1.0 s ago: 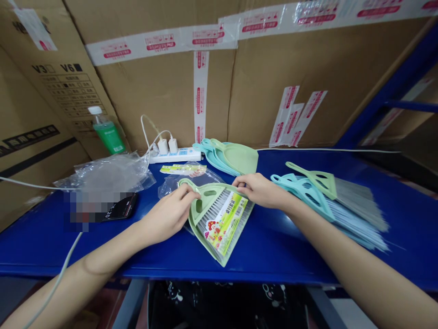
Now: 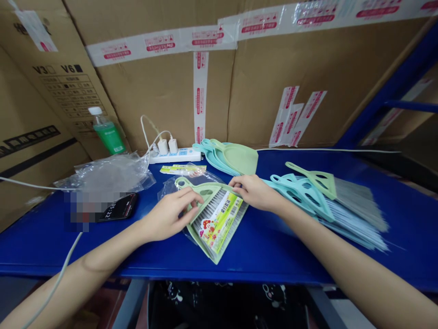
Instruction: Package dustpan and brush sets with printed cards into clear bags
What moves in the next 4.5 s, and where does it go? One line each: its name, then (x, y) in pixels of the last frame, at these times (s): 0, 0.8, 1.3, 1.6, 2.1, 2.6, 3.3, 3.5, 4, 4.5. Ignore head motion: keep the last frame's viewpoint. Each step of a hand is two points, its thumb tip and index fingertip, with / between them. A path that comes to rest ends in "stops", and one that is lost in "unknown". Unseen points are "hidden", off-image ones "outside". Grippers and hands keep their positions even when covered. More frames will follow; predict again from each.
green dustpan and brush set with printed card: (214, 213) (214, 216) (212, 216) (211, 219) (211, 213) (208, 208) (204, 206) (203, 205) (200, 204) (197, 202)
clear plastic bag: (195, 204) (203, 213) (204, 215) (205, 218) (205, 214) (203, 209) stops
left hand: (195, 205)/(201, 207) (175, 185)/(179, 188) (174, 190)/(177, 190) (175, 191)/(180, 189) (176, 190)/(179, 191) (165, 190)/(174, 192) (158, 192)/(168, 192) (157, 190)/(168, 190) (155, 190)/(166, 187) (154, 188)/(164, 186)
right hand: (236, 190)/(227, 194) (235, 190)/(227, 195) (229, 189)/(227, 199) (224, 188)/(238, 200) (227, 179)/(224, 190) (230, 180)/(222, 183) (233, 191)/(219, 183) (238, 194)/(221, 181) (241, 195)/(227, 183) (244, 194)/(234, 183)

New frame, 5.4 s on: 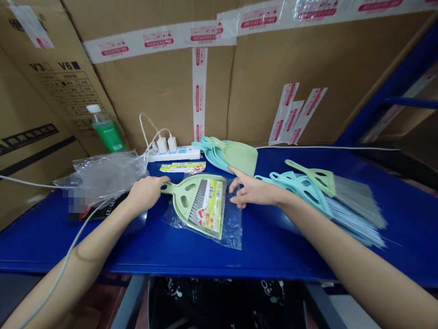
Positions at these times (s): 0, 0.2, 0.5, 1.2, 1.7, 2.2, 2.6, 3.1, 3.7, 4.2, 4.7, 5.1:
green dustpan and brush set with printed card: (197, 201) (197, 201) (199, 203) (199, 201) (205, 201) (210, 200) (213, 200) stops
clear plastic bag: (205, 207) (205, 206) (205, 209) (209, 209) (213, 209) (216, 209) stops
left hand: (154, 188)/(167, 185) (154, 187)/(166, 185) (157, 183)/(165, 180) (202, 241)/(209, 222) (196, 232)/(207, 238) (186, 219)/(194, 236) (180, 208)/(188, 224) (197, 222)/(201, 223) (190, 227)/(194, 237) (181, 230)/(188, 237) (183, 225)/(189, 234) (183, 225)/(189, 233)
right hand: (229, 201)/(223, 163) (230, 201)/(223, 165) (231, 204)/(224, 172) (236, 185)/(228, 180) (241, 182)/(234, 186) (237, 198)/(233, 191) (240, 217)/(226, 185) (238, 220)/(227, 183) (240, 226)/(231, 181) (244, 229)/(229, 182) (242, 226)/(232, 175) (242, 228)/(223, 179)

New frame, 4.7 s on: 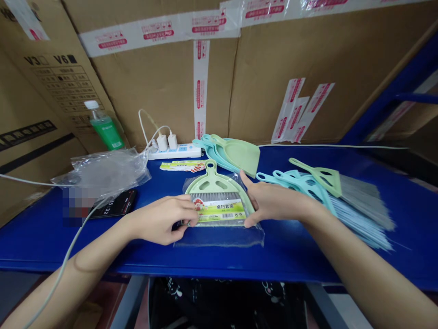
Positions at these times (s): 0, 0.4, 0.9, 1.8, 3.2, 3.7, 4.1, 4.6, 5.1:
left hand: (183, 225)/(189, 234) (183, 225)/(190, 234) (184, 224)/(189, 232) (196, 220)/(190, 231) (198, 210)/(194, 217) (197, 209)/(194, 216) (196, 209)/(193, 216) (187, 207)/(197, 208) (185, 208)/(203, 210)
right hand: (244, 226)/(234, 174) (243, 228)/(225, 177) (245, 229)/(225, 177) (245, 228)/(224, 182) (238, 214)/(216, 195) (239, 212)/(215, 196) (239, 207)/(217, 197) (243, 208)/(217, 194) (249, 212)/(220, 195)

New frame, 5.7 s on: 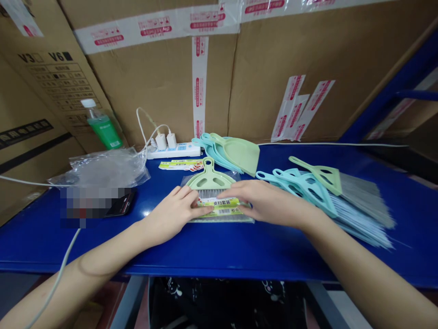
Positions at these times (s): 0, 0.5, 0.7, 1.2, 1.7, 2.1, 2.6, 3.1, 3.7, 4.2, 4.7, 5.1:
left hand: (192, 207)/(215, 208) (192, 209)/(213, 208) (189, 209)/(207, 209) (177, 205)/(195, 211) (168, 203)/(185, 212) (186, 204)/(181, 210) (182, 202)/(182, 203) (180, 204)/(184, 203) (191, 201)/(191, 202) (192, 210)/(209, 208) (184, 209)/(199, 210) (176, 201)/(189, 210)
right hand: (241, 205)/(216, 201) (232, 212)/(215, 213) (237, 210)/(222, 213) (249, 209)/(234, 214) (249, 208)/(245, 214) (243, 204)/(252, 209) (250, 205)/(248, 202) (252, 206)/(246, 201) (234, 202)/(231, 203) (235, 207)/(215, 210) (253, 204)/(230, 211) (261, 203)/(239, 212)

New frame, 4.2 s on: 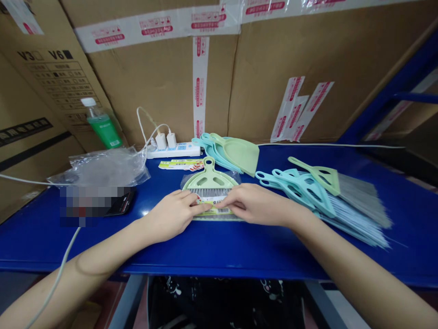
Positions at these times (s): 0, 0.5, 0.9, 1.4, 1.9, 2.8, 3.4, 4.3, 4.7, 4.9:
left hand: (191, 209)/(209, 208) (184, 208)/(199, 210) (175, 201)/(188, 209) (174, 201)/(184, 211) (180, 201)/(182, 208) (180, 204)/(179, 206) (181, 201)/(179, 205) (190, 203)/(180, 204) (183, 201)/(180, 204) (182, 202)/(181, 205)
right hand: (234, 206)/(214, 210) (252, 204)/(230, 211) (261, 202)/(239, 211) (256, 199)/(245, 211) (236, 199)/(250, 208) (250, 206)/(245, 203) (247, 203)/(246, 202) (236, 204)/(246, 199) (247, 204)/(247, 200) (249, 205)/(246, 200)

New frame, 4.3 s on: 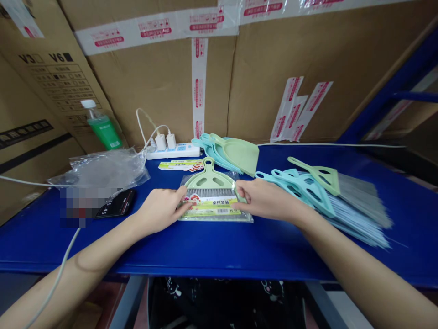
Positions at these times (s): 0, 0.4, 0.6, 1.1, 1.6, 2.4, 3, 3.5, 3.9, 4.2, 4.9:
green dustpan and brush set with printed card: (211, 194) (212, 194) (212, 194) (212, 195) (212, 195) (212, 195) (213, 195) (214, 194) (213, 189) (208, 182) (204, 178)
clear plastic bag: (213, 198) (213, 199) (213, 199) (213, 200) (213, 199) (213, 199) (215, 199) (216, 199) (215, 194) (210, 187) (205, 183)
left hand: (189, 203)/(179, 205) (182, 202)/(180, 205) (181, 202)/(180, 205) (181, 202)/(180, 205) (181, 203)/(180, 206) (182, 202)/(180, 204) (182, 204)/(181, 206) (185, 206)/(183, 210) (190, 206)/(185, 211) (195, 209)/(187, 214) (197, 219)/(190, 223)
right hand: (235, 205)/(245, 199) (246, 204)/(246, 200) (249, 205)/(245, 200) (248, 205)/(247, 202) (250, 206)/(246, 202) (243, 199)/(246, 199) (242, 193)/(245, 194) (242, 190)/(245, 191) (232, 175)/(234, 168) (227, 170)/(223, 167) (213, 193)/(210, 174)

